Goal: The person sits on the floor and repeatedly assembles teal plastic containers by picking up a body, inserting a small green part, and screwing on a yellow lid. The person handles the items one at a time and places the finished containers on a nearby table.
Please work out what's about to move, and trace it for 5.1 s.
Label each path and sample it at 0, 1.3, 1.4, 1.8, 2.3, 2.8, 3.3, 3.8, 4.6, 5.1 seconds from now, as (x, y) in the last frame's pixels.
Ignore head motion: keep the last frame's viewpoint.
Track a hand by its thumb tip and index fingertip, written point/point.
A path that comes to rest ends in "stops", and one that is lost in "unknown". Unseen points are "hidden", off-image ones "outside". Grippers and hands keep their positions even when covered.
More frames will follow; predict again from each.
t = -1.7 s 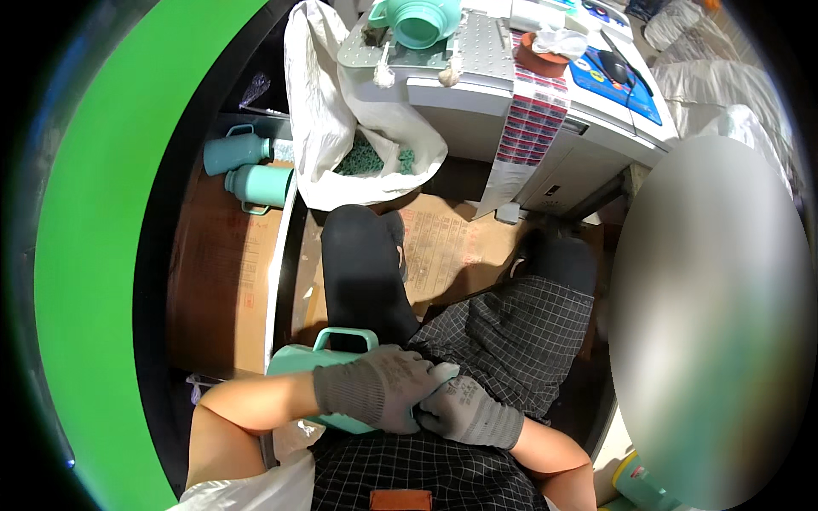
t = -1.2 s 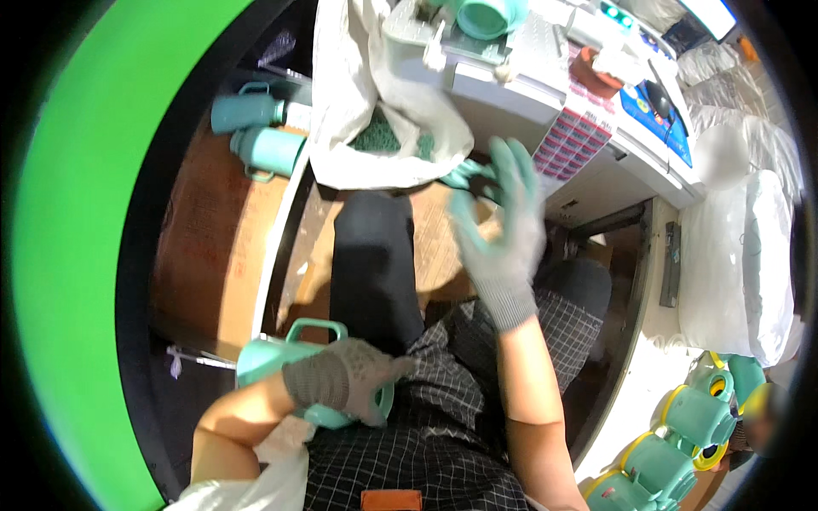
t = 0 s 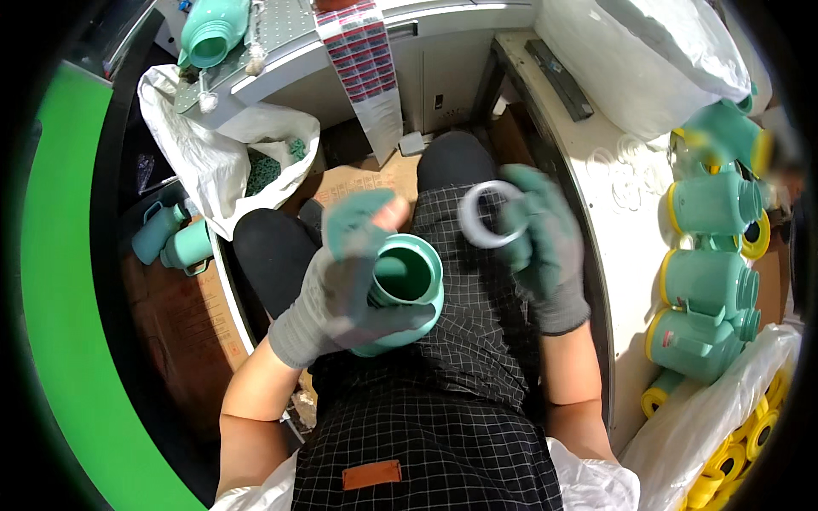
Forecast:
teal plastic jug body: (399, 296) (305, 324) (309, 320) (391, 293) (521, 178) (500, 170) (506, 174) (494, 173) outside (204, 17)
teal plastic jug body: (213, 28) (213, 28) (213, 28) (213, 28) (213, 28) (213, 28) (213, 28) (213, 28) (184, 105) (319, 294)
white gasket ring: (492, 213) (368, 306) (370, 305) hidden hidden hidden hidden hidden hidden hidden
red and white sticker: hidden hidden hidden hidden hidden hidden (382, 86) (451, 138) outside hidden
left hand: (424, 314)/(418, 219) (347, 261)/(347, 245) (349, 276)/(353, 260) (397, 247)/(390, 194) (363, 52)/(335, 34) (352, 31)/(342, 26) (375, 83)/(371, 79) (444, 145)/(432, 145) (244, 178)/(211, 147) (358, 291)/(322, 230)
right hand: (529, 197)/(509, 174) (368, 334)/(381, 304) (369, 334)/(385, 305) (436, 335)/(470, 312) (564, 277)/(597, 226) (520, 275)/(574, 228) (510, 280)/(571, 233) (492, 282)/(557, 238) (437, 44)/outside (237, 55)/(206, 41)

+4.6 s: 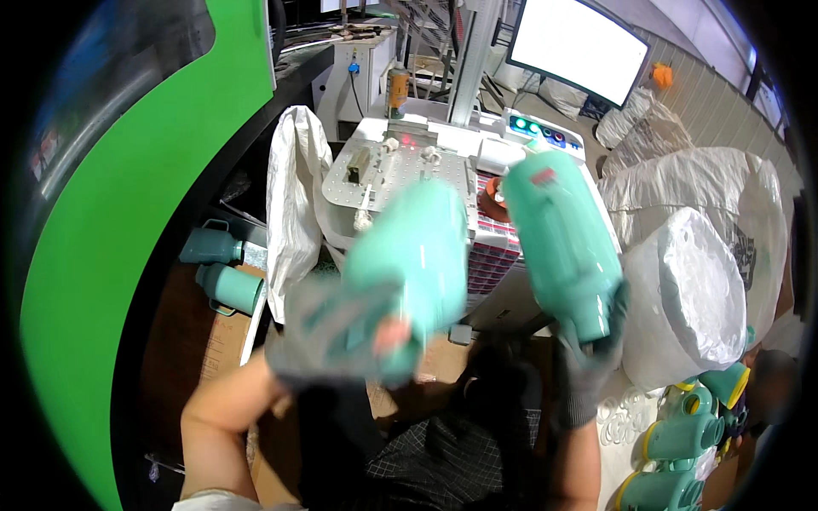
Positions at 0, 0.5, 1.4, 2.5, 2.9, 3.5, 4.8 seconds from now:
teal plastic jug body: (562, 240) (402, 136) (402, 143) stops
teal plastic jug body: (409, 271) (403, 450) (436, 457) (433, 464) (400, 398) (422, 412) (542, 440)
yellow round lid: hidden hidden hidden hidden (605, 416) (525, 421) (614, 413)
left hand: (404, 351)/(414, 326) (419, 454)/(411, 400) (456, 436)/(466, 389) (432, 451)/(441, 410) (329, 349)/(340, 325) (335, 387)/(354, 384) (441, 478)/(438, 406)
right hand: (561, 319)/(618, 285) (391, 188)/(377, 152) unknown

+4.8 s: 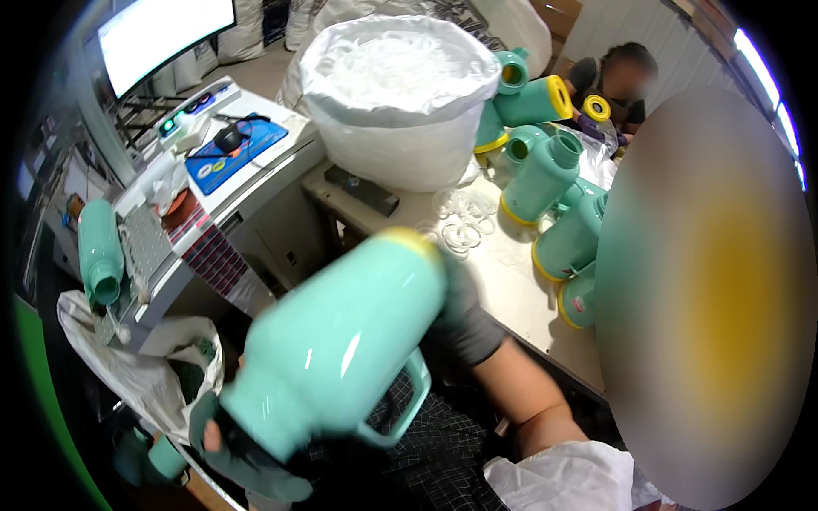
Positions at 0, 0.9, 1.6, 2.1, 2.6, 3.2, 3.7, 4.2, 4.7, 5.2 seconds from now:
teal plastic jug body: (335, 347) (527, 117) (610, 167) stops
teal plastic jug body: (164, 460) (164, 460) (164, 460) (164, 460) (165, 453) (176, 483) (292, 471) (327, 460) (278, 498) (272, 507)
yellow round lid: (412, 245) (554, 101) (628, 184) stops
small teal plastic insert: hidden hidden hidden hidden hidden hidden (301, 454) (346, 451) (419, 422) hidden
left hand: (279, 457)/(207, 411) (373, 390)/(341, 362) (337, 415)/(317, 395) (360, 443)/(348, 429) (177, 448)/(191, 487) (189, 496)/(189, 491) outside/(235, 483) (374, 480)/(346, 422) (346, 502)/(301, 449) outside/(226, 483)
right hand: (442, 252)/(422, 236) (528, 107)/(535, 89) (244, 470)/(228, 450) outside (316, 447)/(323, 448) (276, 454)/(276, 451) (312, 489)/(273, 440) (377, 463)/(365, 451) (392, 441)/(385, 430) (231, 364)/(225, 346)

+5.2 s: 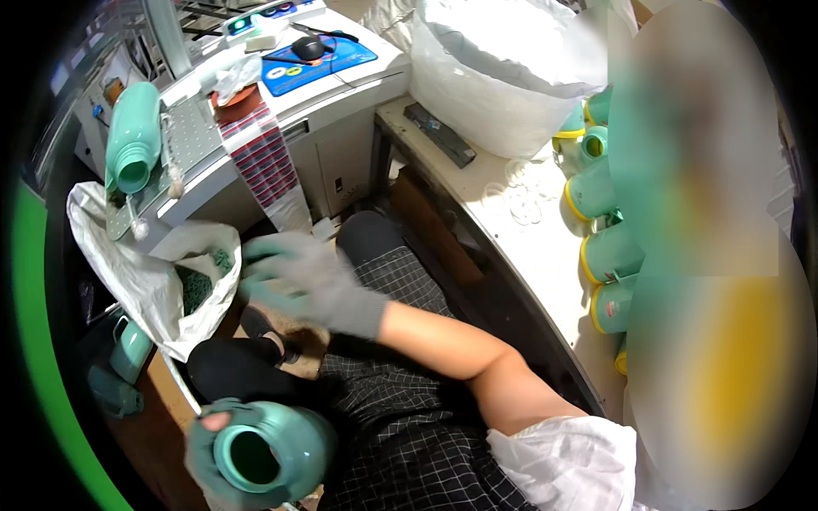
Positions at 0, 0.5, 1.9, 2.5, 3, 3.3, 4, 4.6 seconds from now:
teal plastic jug body: (271, 452) (362, 390) (346, 361) (358, 384) (331, 402) (285, 405) (279, 397) (364, 370)
white gasket ring: hidden hidden (517, 24) (316, 338) (319, 357) (321, 369) (326, 394) hidden
left hand: (280, 469)/(223, 415) (337, 417)/(296, 343) (322, 363)/(296, 317) (325, 370)/(309, 349) (323, 384)/(308, 368) (294, 369)/(288, 348) (306, 371)/(303, 357) (366, 325)/(349, 287)
right hand: (263, 279)/(262, 258) (536, 223)/(542, 220) (520, 21)/(523, 26) (310, 316)/(301, 279) (334, 393)/(315, 366) (318, 407)/(298, 369) (337, 414)/(342, 392) (454, 365)/(447, 319)

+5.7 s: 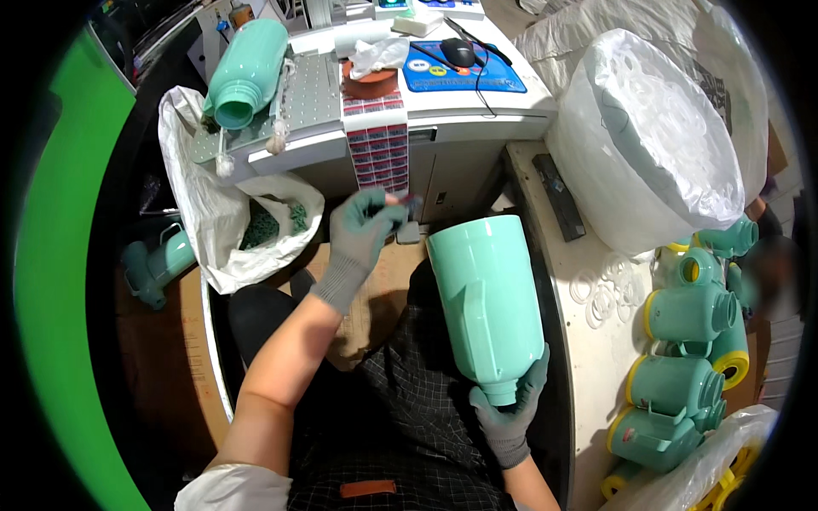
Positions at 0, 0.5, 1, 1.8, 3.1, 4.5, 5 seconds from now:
teal plastic jug body: (248, 70) (248, 70) (242, 66) (316, 393) (346, 359) (380, 355) (392, 372)
teal plastic jug body: (487, 304) (481, 310) (501, 273) (245, 63) (248, 69) stops
yellow round lid: hidden hidden hidden hidden (729, 465) (455, 351) (505, 350)
red and white sticker: hidden hidden hidden hidden (353, 413) (402, 345) (452, 389)
red and white sticker: (412, 206) (445, 269) (495, 214) hidden hidden hidden hidden
left hand: (396, 207)/(395, 199) (433, 272)/(417, 262) (259, 125)/(260, 91) (339, 392)/(316, 327) (313, 308)/(317, 275) (297, 343)/(310, 348) (274, 344)/(285, 340)
right hand: (468, 393)/(538, 354) (463, 393)/(517, 368) (510, 361)/(570, 318) (265, 119)/(235, 93) unknown

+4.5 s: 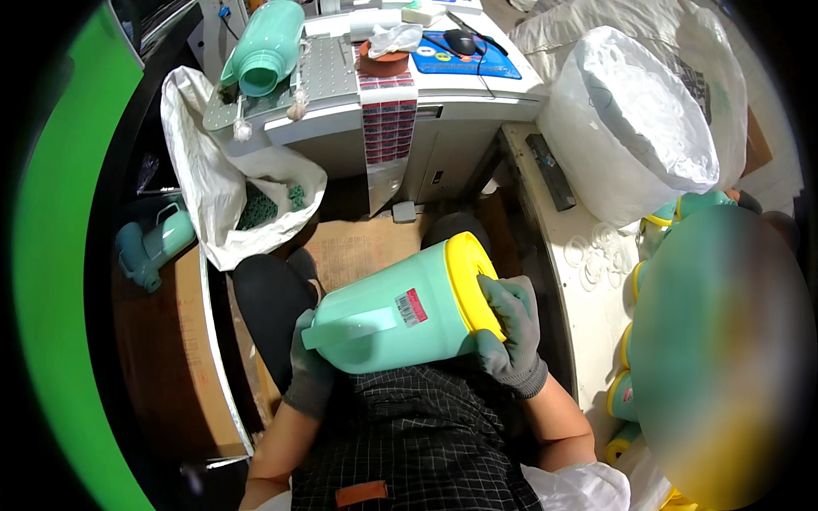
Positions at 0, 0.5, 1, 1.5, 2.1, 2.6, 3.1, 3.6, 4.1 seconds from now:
teal plastic jug body: (390, 317) (428, 316) (726, 191) (696, 205) hidden hidden hidden hidden hidden
teal plastic jug body: (170, 236) (170, 236) (170, 236) (170, 236) (170, 236) (177, 229) (182, 243) (217, 281) (444, 341)
yellow round lid: (474, 286) (518, 286) (672, 237) (677, 197) hidden hidden (709, 210) stops
red and white sticker: (410, 307) (469, 331) (703, 249) hidden hidden hidden hidden hidden hidden
left hand: (306, 310)/(319, 315) (288, 305)/(299, 301) (388, 331)/(361, 268) (352, 311)/(344, 283) (188, 258)/(167, 271) (183, 239)/(176, 250) (196, 251)/(201, 261) (189, 337)/(194, 321) (420, 363)/(411, 274)
right hand: (470, 331)/(482, 281) (534, 315)/(513, 276) (718, 253)/(712, 223) (704, 192)/(708, 187) (522, 248)/(528, 238) (534, 253)/(539, 244) (529, 244)/(534, 235) (332, 308)/(370, 202) (428, 333)/(432, 286)

